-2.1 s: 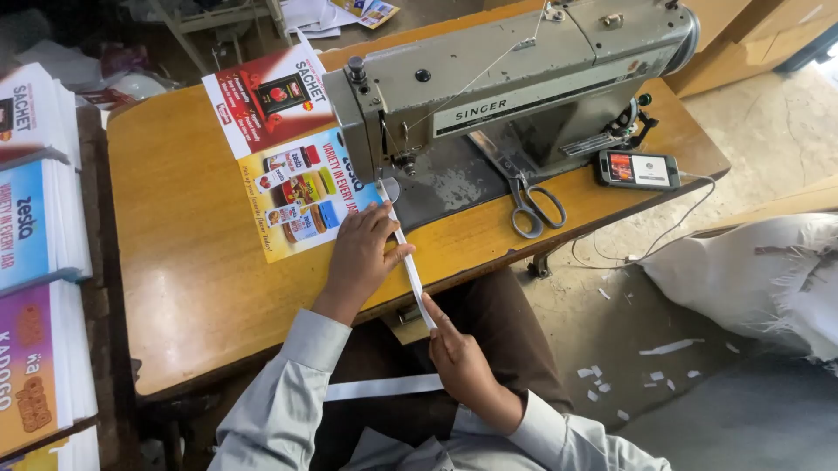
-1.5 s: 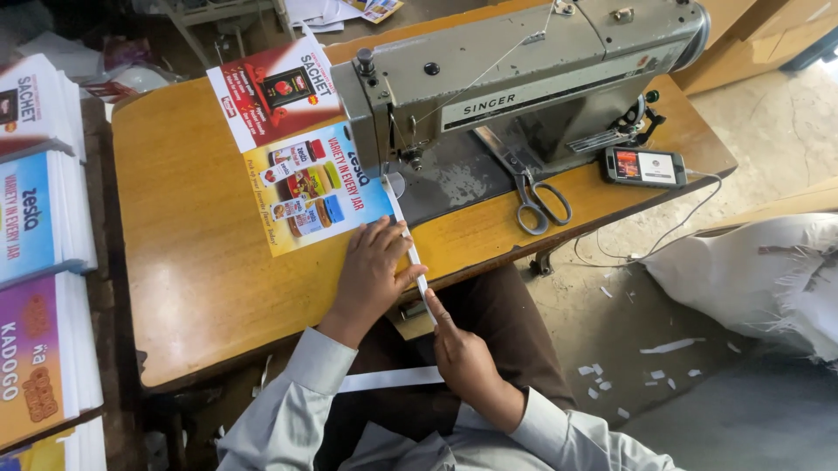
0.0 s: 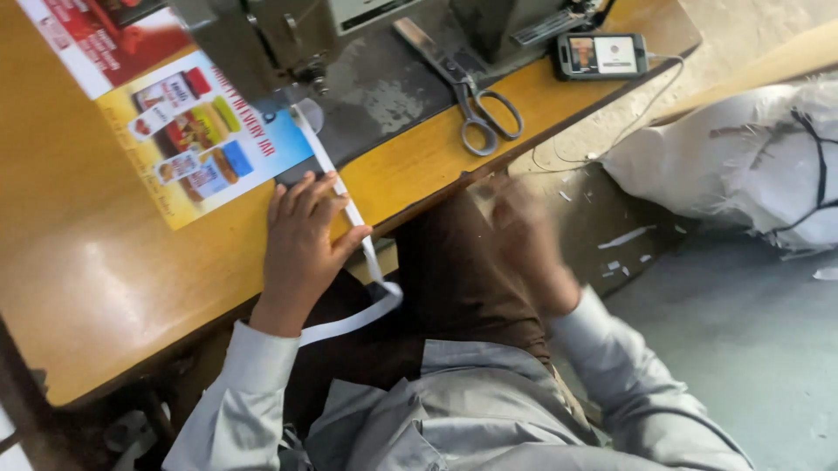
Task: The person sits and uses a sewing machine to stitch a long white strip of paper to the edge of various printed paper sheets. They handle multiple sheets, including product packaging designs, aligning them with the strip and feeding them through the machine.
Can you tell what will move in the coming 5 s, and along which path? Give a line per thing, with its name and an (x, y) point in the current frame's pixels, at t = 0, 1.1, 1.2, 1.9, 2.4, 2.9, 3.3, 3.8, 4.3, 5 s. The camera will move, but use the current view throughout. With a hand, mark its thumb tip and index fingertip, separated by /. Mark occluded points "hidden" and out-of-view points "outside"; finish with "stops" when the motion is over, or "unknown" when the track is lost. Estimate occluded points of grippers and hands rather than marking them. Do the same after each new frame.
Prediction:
long white strip: (361, 235) (363, 223) (362, 223) (360, 222) (352, 219) (350, 206) (349, 221) (344, 216) (347, 223) (355, 224)
purple and orange Kadogo sheet: outside outside outside outside outside outside outside outside outside (288, 235)
left hand: (373, 230)/(345, 202) (373, 227)/(350, 202) (372, 227)/(349, 202) (372, 227)/(347, 201) (373, 229)/(344, 205) (368, 210)/(348, 190) (160, 259)/(118, 258) outside outside (392, 279)/(352, 264)
right hand: (479, 208)/(480, 191) (616, 88)/(601, 70) (615, 93)/(600, 70) (478, 216)/(474, 193) (366, 260)/(365, 214) (377, 259)/(355, 231) (380, 265)/(362, 236) (379, 268)/(363, 235) (379, 271)/(361, 237) (386, 255)/(367, 227)

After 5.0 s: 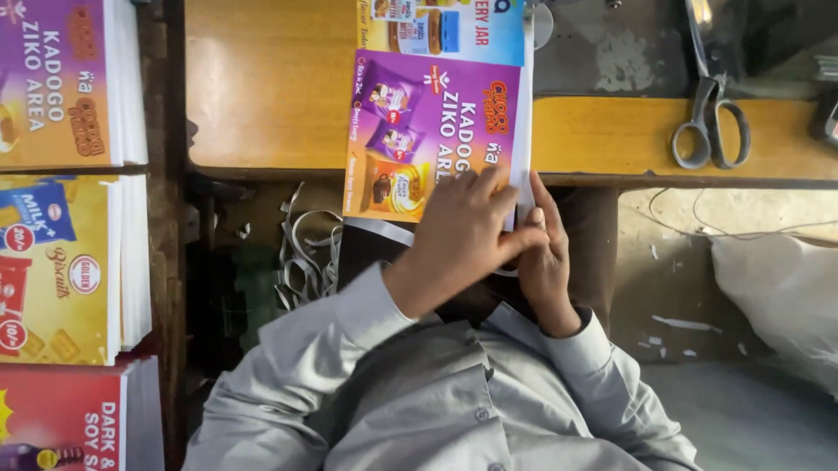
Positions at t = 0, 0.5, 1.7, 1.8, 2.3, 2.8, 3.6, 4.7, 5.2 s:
long white strip: (526, 164) (526, 162) (525, 167) (524, 165) (525, 163) (526, 152) (527, 139) (529, 107) (534, 141)
purple and orange Kadogo sheet: (432, 137) (439, 153) (439, 166) (438, 165) (443, 163) (442, 156) (441, 128) (443, 81) (449, 77)
left hand: (546, 236)/(511, 199) (514, 147)/(513, 122) (518, 154)/(514, 128) (519, 154)/(514, 126) (526, 154)/(525, 119) (529, 161)/(523, 118) (533, 131)/(524, 86) (532, 90)/(526, 43) (553, 104)/(515, 84)
right hand: (538, 210)/(533, 173) (535, 213)/(532, 175) (531, 216)/(535, 180) (527, 218)/(534, 184) (519, 223)/(524, 186) (521, 218)/(526, 182) (525, 188)/(528, 153) (535, 135)/(530, 104) (533, 186)/(543, 148)

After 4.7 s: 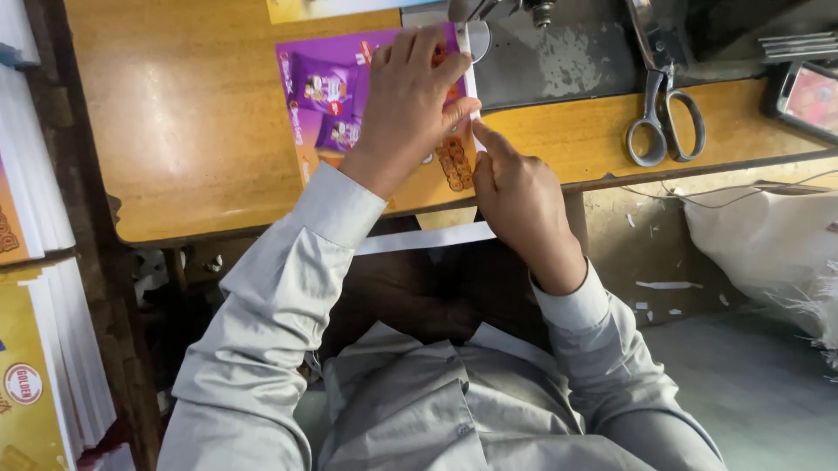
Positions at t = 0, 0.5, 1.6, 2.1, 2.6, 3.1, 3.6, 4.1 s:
long white strip: (477, 128) (486, 167) (481, 170) (478, 162) (473, 134) (471, 109) (478, 112) (481, 187)
purple and orange Kadogo sheet: (377, 123) (379, 125) (381, 133) (378, 126) (367, 90) (355, 65) (353, 70) (347, 77)
left hand: (477, 108)/(463, 63) (500, 126)/(457, 111) (484, 180)/(471, 139) (477, 163)/(465, 131) (459, 132)/(468, 131) (446, 81)/(459, 82) (462, 91)/(453, 95) (479, 104)/(463, 113)
right hand: (487, 159)/(476, 126) (492, 214)/(497, 172) (495, 235)/(484, 193) (492, 217)/(479, 176) (487, 170)/(472, 139) (481, 129)/(466, 97) (482, 125)/(476, 93) (491, 230)/(492, 186)

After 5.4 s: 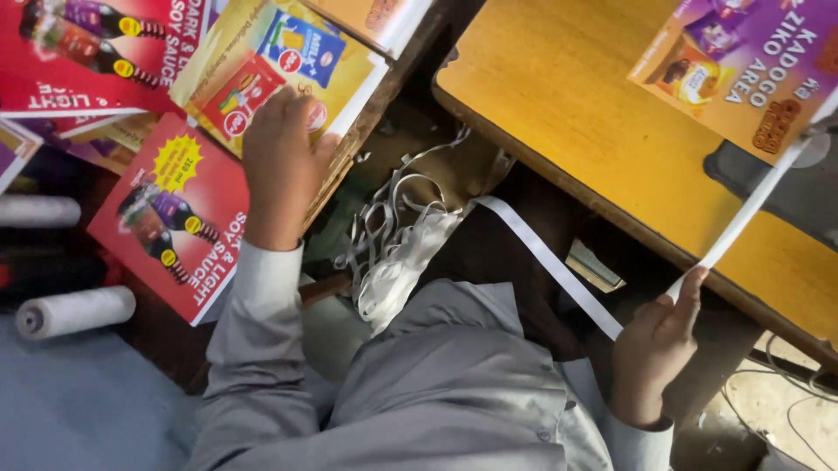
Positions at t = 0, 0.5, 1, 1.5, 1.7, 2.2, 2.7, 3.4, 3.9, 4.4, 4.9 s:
long white strip: (727, 238) (722, 242) (721, 260) (723, 273) (726, 269) (722, 271) (718, 270) (717, 264) (723, 253) (741, 233) (751, 232)
yellow biscuit sheet: (272, 79) (299, 30) (669, 178) (676, 210) (685, 211) (683, 204) (683, 202) (672, 201) (675, 189) (695, 163) (716, 147)
left hand: (334, 136)/(314, 110) (317, 63)/(322, 47) (695, 229)/(697, 224) (711, 255)/(719, 238) (709, 248)/(714, 233) (720, 243)/(740, 222) (728, 240)/(741, 219) (731, 257)/(753, 216) (732, 246)/(759, 206) (755, 222)/(783, 183) (773, 203)/(765, 186)
right hand: (670, 302)/(701, 271) (664, 302)/(696, 274) (683, 311)/(719, 282) (717, 319)/(720, 282) (708, 313)/(717, 281) (696, 310)/(717, 282) (691, 307)/(712, 281) (679, 307)/(706, 279) (689, 299)/(720, 272) (714, 273)/(737, 245) (725, 270)/(748, 238)

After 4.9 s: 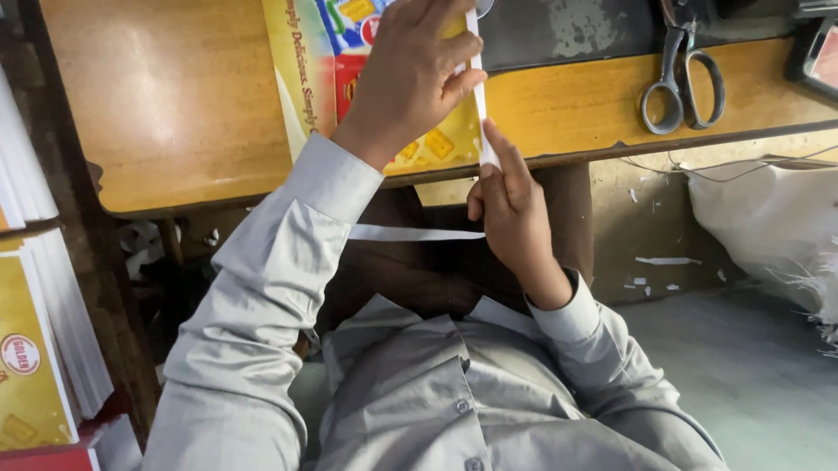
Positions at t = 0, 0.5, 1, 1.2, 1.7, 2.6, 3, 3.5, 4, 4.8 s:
long white strip: (483, 115) (482, 132) (481, 134) (482, 131) (479, 94) (471, 58) (479, 88) (483, 138) (480, 118) (479, 167)
yellow biscuit sheet: (375, 81) (377, 88) (377, 84) (376, 80) (370, 42) (354, 11) (358, 15) (362, 5) stops
red soy sauce sheet: (46, 461) (46, 461) (46, 461) (46, 461) (46, 461) (46, 461) (46, 461) (46, 461) (46, 461) outside
left hand: (482, 68)/(458, 66) (485, 103)/(467, 63) (483, 148)/(473, 106) (484, 146)/(474, 106) (466, 117)/(477, 106) (451, 34)/(461, 35) (466, 68)/(484, 46) (498, 93)/(473, 59) (496, 202)/(487, 181) outside
right hand: (489, 169)/(484, 124) (496, 203)/(484, 156) (494, 205)/(486, 161) (497, 206)/(484, 157) (493, 151)/(478, 106) (483, 85)/(469, 47) (488, 110)/(481, 69) (496, 218)/(492, 168) (487, 219)/(483, 196) (494, 232)/(483, 204)

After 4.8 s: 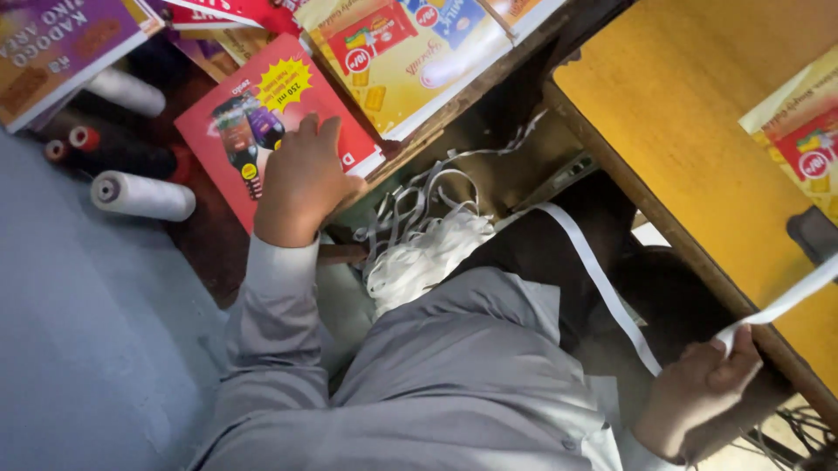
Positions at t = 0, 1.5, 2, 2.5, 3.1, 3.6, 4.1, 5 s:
long white strip: (779, 307) (776, 312) (781, 313) (792, 329) (795, 324) (782, 317) (779, 319) (799, 302)
red soy sauce sheet: (268, 131) (695, 185) (735, 209) (724, 245) (720, 238) (715, 236) (713, 233) (729, 214)
left hand: (353, 182)/(334, 125) (828, 247)/(823, 237) (676, 298)/(763, 267) (685, 337)/(746, 313) (822, 285)/outside (800, 276)/outside (799, 319)/(827, 283) (808, 297)/outside
right hand: (722, 351)/(737, 329) (735, 346)/(756, 325) (731, 353)/(757, 331) (784, 380)/(770, 337) (745, 351)/(778, 338) (732, 351)/(763, 335) (726, 355)/(759, 332) (759, 334)/(790, 315)

